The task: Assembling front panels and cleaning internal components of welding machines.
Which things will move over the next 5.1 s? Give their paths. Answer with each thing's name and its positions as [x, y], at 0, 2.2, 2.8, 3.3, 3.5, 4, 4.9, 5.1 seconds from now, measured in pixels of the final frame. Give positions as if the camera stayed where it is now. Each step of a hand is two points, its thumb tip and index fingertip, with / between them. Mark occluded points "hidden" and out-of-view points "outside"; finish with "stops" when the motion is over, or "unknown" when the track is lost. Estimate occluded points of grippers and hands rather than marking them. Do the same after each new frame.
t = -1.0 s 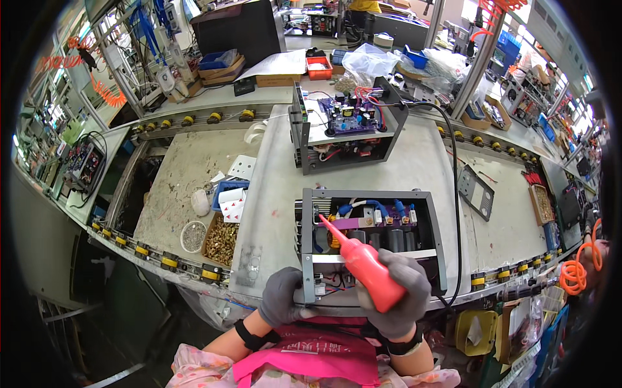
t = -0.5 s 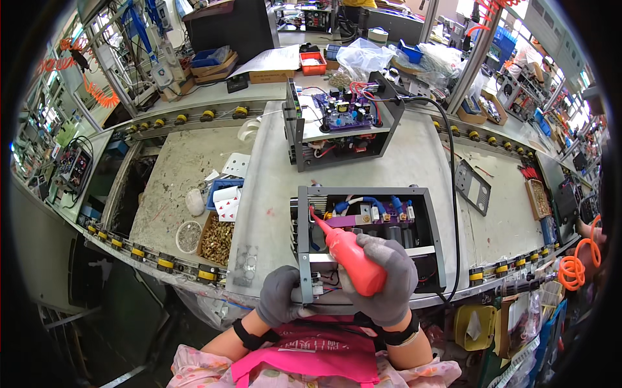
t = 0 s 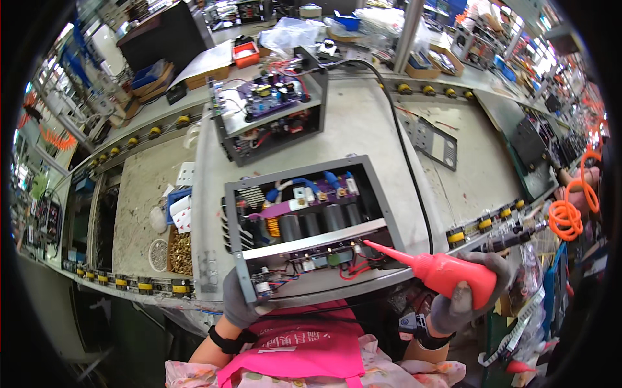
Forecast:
red squeeze bottle: [450, 275] [378, 305] [325, 314] [349, 318] [322, 298] [304, 288] [318, 299] [310, 297]
open welding machine with purple circuit board: [309, 228] [310, 229] [312, 224] [307, 212] [302, 207] [298, 204] [298, 198] [295, 196]
left hand: [275, 306]/[260, 269] [282, 310]/[255, 269] [279, 310]/[258, 273] [259, 291]/[248, 265] [240, 274]/[239, 252] [229, 273]/[232, 240] [223, 245]/[228, 220] [220, 236]/[227, 215]
right hand: [463, 284]/[490, 254] [361, 313]/[396, 287] [311, 335]/[343, 301] [339, 338]/[392, 324] [322, 314]/[357, 298] [306, 310]/[314, 288] [308, 319]/[336, 299] [304, 319]/[331, 303]

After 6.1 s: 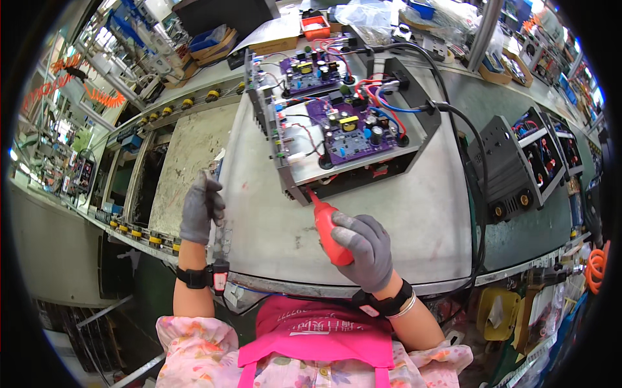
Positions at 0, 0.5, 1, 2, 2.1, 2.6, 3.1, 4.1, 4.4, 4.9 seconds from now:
red squeeze bottle: [331, 233] [400, 252] [520, 348] hidden hidden hidden hidden hidden hidden hidden
playing card with red pips: hidden hidden hidden hidden hidden hidden [261, 219] [294, 252] [301, 258] [293, 276]
left hand: [198, 172]/[219, 188] [204, 204]/[204, 207] [205, 195]/[208, 195] [230, 212]/[229, 209] [227, 203]/[227, 199] [233, 175]/[236, 160] [250, 232]/[240, 215] [300, 258]/[296, 236] [303, 264]/[305, 239] [294, 284]/[299, 266]
right hand: [336, 243]/[338, 232] [387, 259]/[431, 236] [535, 341]/[536, 343] [430, 245]/[435, 230] [386, 231]/[387, 217] [366, 236]/[369, 225] [310, 244]/[313, 205] [314, 253]/[308, 239] [324, 258]/[313, 243] [363, 83]/[365, 83]

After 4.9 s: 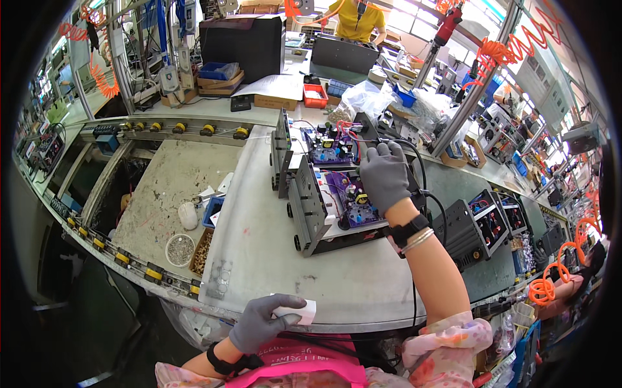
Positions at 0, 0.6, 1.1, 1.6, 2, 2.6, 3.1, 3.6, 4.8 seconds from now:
playing card with red pips: [295, 311] [197, 341] hidden hidden hidden hidden hidden hidden hidden
playing card with red pips: hidden hidden hidden hidden [216, 200] [274, 278] [318, 288] [318, 292] [317, 298]
left hand: [296, 318]/[301, 303] [194, 338]/[196, 332] [190, 254]/[189, 252] [224, 216]/[217, 209] [213, 208]/[209, 199] [269, 271]/[266, 270] [309, 295]/[307, 282] [308, 296]/[310, 291] [311, 305]/[315, 299]
right hand: [367, 166]/[368, 166] [366, 279]/[361, 276] [336, 299]/[333, 297] [337, 296]/[333, 295] [335, 295]/[333, 294] [324, 301]/[324, 277] [319, 295]/[322, 281] [329, 296]/[333, 290] [330, 303]/[334, 281]

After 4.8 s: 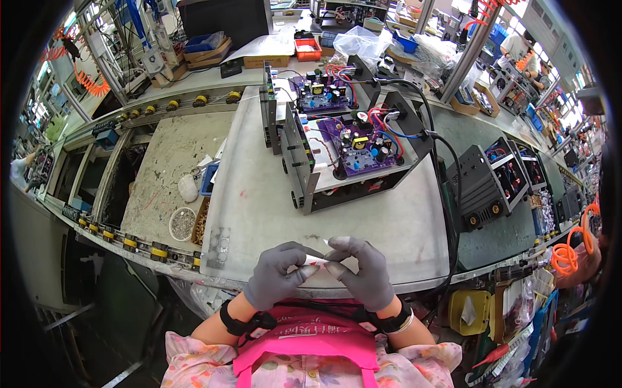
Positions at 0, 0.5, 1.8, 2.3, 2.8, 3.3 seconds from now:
playing card with red pips: [317, 261] [317, 247] [285, 264] [285, 265] [295, 259] [294, 271]
left hand: [311, 269]/[315, 262] [308, 263]/[306, 255] [273, 263]/[278, 260] [274, 263]/[279, 261] [279, 266]/[281, 257] [293, 279]/[293, 270]
right hand: [331, 266]/[333, 241] [333, 259]/[339, 237] [325, 70]/[323, 58] [327, 75]/[327, 62] [326, 157]/[316, 134] [303, 277]/[301, 265]

